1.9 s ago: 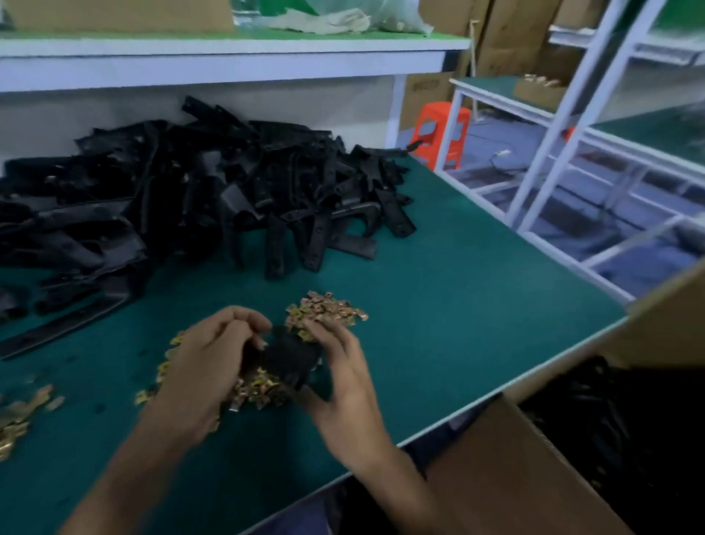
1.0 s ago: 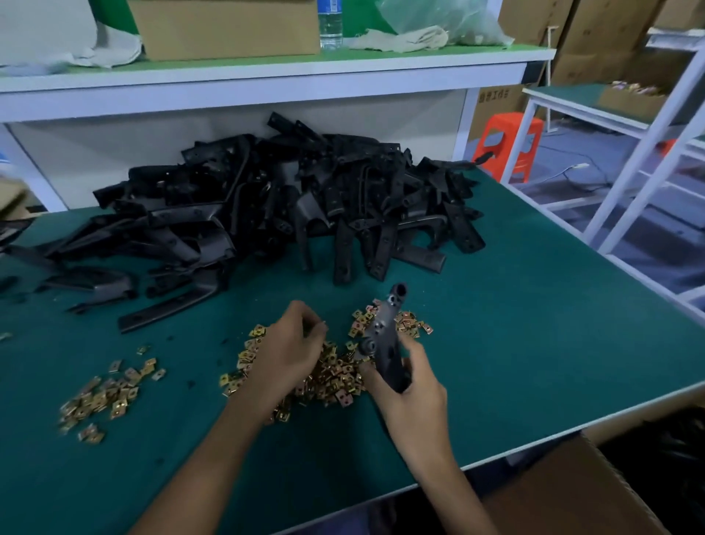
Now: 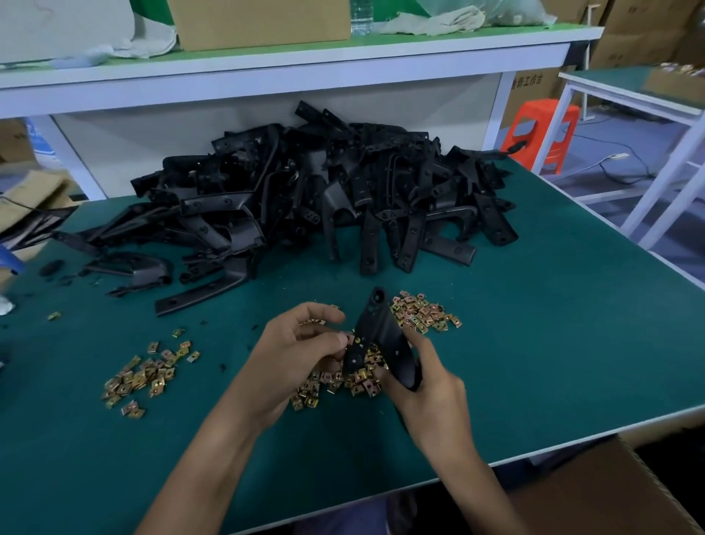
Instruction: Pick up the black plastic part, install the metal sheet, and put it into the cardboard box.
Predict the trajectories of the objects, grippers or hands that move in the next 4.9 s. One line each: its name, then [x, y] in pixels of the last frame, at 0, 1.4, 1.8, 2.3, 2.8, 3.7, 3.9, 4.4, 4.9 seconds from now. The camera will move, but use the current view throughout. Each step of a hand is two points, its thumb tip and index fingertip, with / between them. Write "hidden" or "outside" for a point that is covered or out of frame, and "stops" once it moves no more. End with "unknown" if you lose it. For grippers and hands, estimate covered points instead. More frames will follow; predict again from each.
black plastic part: [389, 339] [408, 331] [404, 331] [400, 332] [389, 339] [377, 344] [371, 348] [361, 355] [362, 354]
small brass metal clip: [349, 339] [385, 320] [380, 322] [376, 325] [357, 340] [348, 350] [345, 355] [331, 374] [332, 367]
small brass metal clip: hidden hidden hidden hidden [361, 302] [352, 312] [347, 318] [327, 336] [328, 324]
left hand: [343, 338]/[343, 322] [354, 336]/[359, 329] [352, 330]/[353, 327] [352, 320]/[346, 325] [356, 305]/[365, 300] [351, 311]/[356, 286] [350, 317]/[361, 289] [326, 341]/[354, 294] [327, 323]/[350, 295]
right hand: [376, 372]/[400, 333] [385, 361]/[415, 325] [382, 363]/[412, 327] [378, 366]/[409, 327] [375, 372]/[402, 332] [369, 376]/[393, 332] [366, 380]/[379, 333] [360, 388]/[374, 331] [360, 390]/[375, 329]

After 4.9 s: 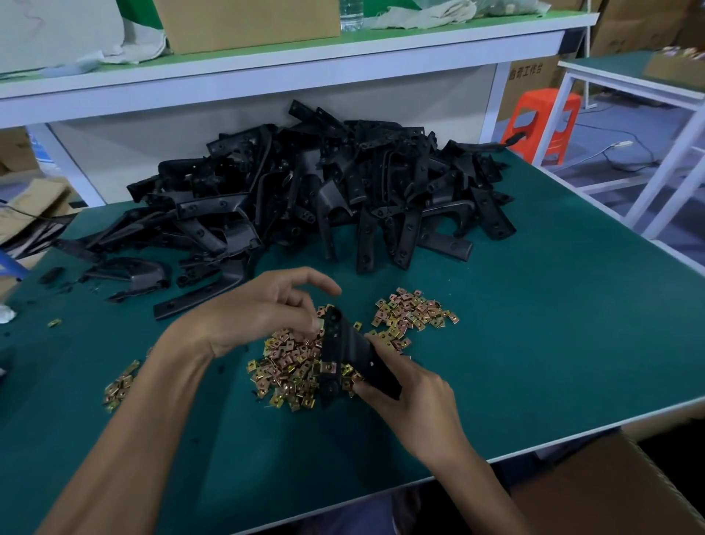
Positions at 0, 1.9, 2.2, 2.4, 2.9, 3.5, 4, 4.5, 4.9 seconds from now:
black plastic part: [357, 354] outside hidden hidden hidden hidden hidden hidden hidden
black plastic part: [445, 245] [445, 245] [445, 245] [445, 245] [438, 237] [461, 218] [471, 292] [432, 303] [382, 325]
right hand: [355, 390]/[369, 328] outside outside [523, 323]/[524, 313] [434, 253]/[442, 241] [447, 242]/[457, 231] [453, 320]/[466, 312] [419, 333]/[430, 319] [381, 363]/[392, 339]

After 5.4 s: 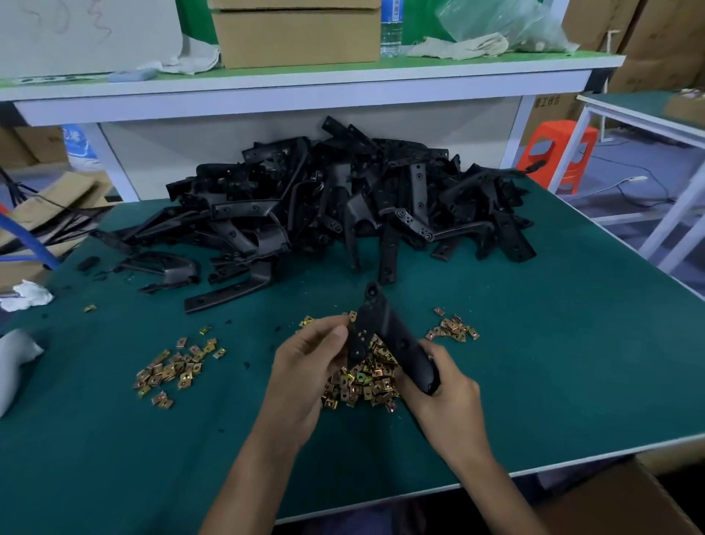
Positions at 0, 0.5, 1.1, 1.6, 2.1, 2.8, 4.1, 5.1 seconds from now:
black plastic part: [397, 338] [395, 339] [406, 334] [410, 330] [393, 339] [396, 337] [393, 344] hidden
small brass metal clip: [351, 321] [350, 333] [365, 328] [366, 326] [352, 341] [354, 339] [349, 345] hidden
small brass metal clip: hidden hidden hidden hidden [345, 300] [354, 303] [359, 313] hidden
left hand: [344, 332]/[355, 321] [345, 334]/[345, 327] [343, 314]/[351, 306] [311, 317]/[310, 319] [346, 309]/[352, 304] [352, 305]/[358, 308] [357, 311]/[367, 316] [387, 365]/[399, 367]
right hand: [396, 376]/[411, 347] [399, 375]/[409, 347] [405, 371]/[418, 338] [405, 367]/[418, 339] [396, 375]/[406, 343] [395, 376]/[408, 341] [393, 378]/[406, 340] [650, 430]/[654, 419]

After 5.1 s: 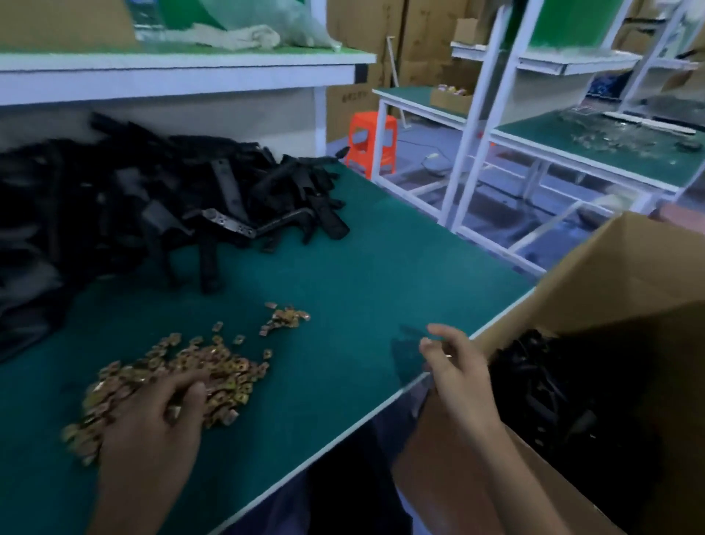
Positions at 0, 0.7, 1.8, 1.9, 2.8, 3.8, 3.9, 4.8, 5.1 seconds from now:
black plastic part: [209, 263] [202, 243] [244, 338] [238, 345] [227, 364] [229, 363] [229, 361] [231, 362] [243, 344]
small brass metal clip: hidden hidden hidden hidden [145, 388] [156, 388] [155, 387] [149, 386] [179, 356]
left hand: [195, 382]/[210, 378] [164, 413]/[169, 405] [139, 350]/[153, 344] [136, 360]/[147, 353] [146, 392]/[137, 375] [159, 394]/[166, 390] [125, 386]/[135, 387] [151, 386]/[155, 394] [163, 342]/[195, 366]
right hand: [422, 343]/[422, 334] [176, 258]/[204, 233] [237, 364]/[237, 349] [233, 370]/[231, 356] [220, 389]/[220, 371] [219, 389]/[228, 368] [226, 382]/[234, 362] [220, 391]/[225, 369] [234, 371]/[241, 357]

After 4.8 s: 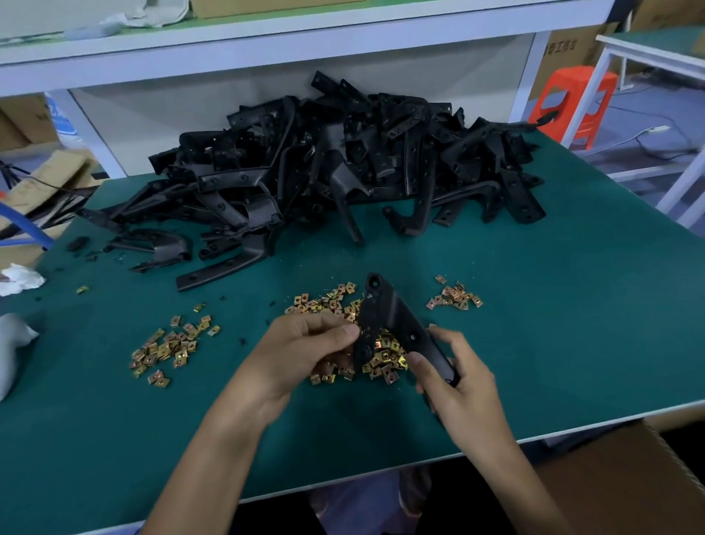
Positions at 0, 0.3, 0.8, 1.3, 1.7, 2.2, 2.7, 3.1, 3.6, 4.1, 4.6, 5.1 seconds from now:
black plastic part: [403, 327] [418, 312] [445, 304] [407, 320] [399, 328] [392, 337] [388, 328] [621, 451] hidden hidden hidden hidden
black plastic part: [421, 206] [421, 206] [421, 206] [421, 206] [421, 206] [421, 206] [421, 206] [421, 206] [421, 206] [426, 203] [416, 213] [470, 267]
small brass metal clip: [358, 330] [378, 310] [406, 291] [367, 324] [358, 335] [349, 351] [348, 338] [557, 414] hidden hidden hidden hidden
small brass metal clip: hidden hidden hidden [364, 288] [348, 288] [344, 313] [357, 303] [588, 385] hidden hidden hidden hidden
left hand: [358, 330]/[362, 339] [373, 295]/[393, 325] [386, 288]/[385, 281] [359, 292]/[375, 280] [352, 296]/[359, 281] [341, 316]/[346, 284] [359, 301]/[366, 281] [544, 391]/[558, 367] [440, 360]/[459, 357] [394, 352]/[391, 342] [422, 323]/[417, 317] [445, 329]/[434, 322]
right hand: [411, 357]/[417, 337] [425, 343]/[432, 330] [446, 335]/[449, 324] [418, 349]/[420, 333] [407, 357]/[414, 335] [402, 360]/[402, 341] [401, 363]/[401, 340] [631, 506]/[621, 480] outside [445, 213]/[422, 191] [427, 238]/[430, 207] [463, 298]/[477, 263]

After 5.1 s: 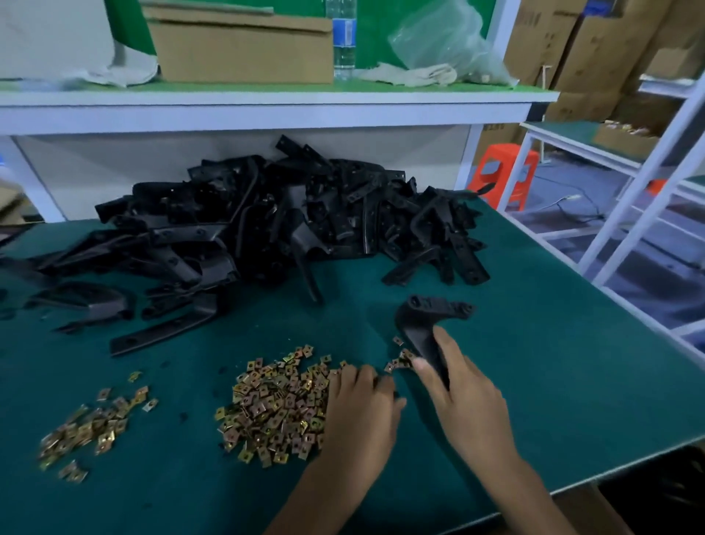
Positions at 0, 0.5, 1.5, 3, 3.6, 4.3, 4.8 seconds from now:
black plastic part: [425, 333] [411, 383] [355, 434] [345, 442] [347, 436] stops
left hand: [403, 394]/[392, 385] [381, 394]/[377, 387] [332, 384]/[336, 405] [315, 405]/[316, 430] [323, 410]/[310, 428] [298, 380]/[297, 398] [270, 347]/[269, 345]
right hand: [419, 366]/[431, 328] [386, 419]/[405, 397] [349, 477]/[359, 433] [343, 477]/[357, 438] [343, 470]/[355, 437] stops

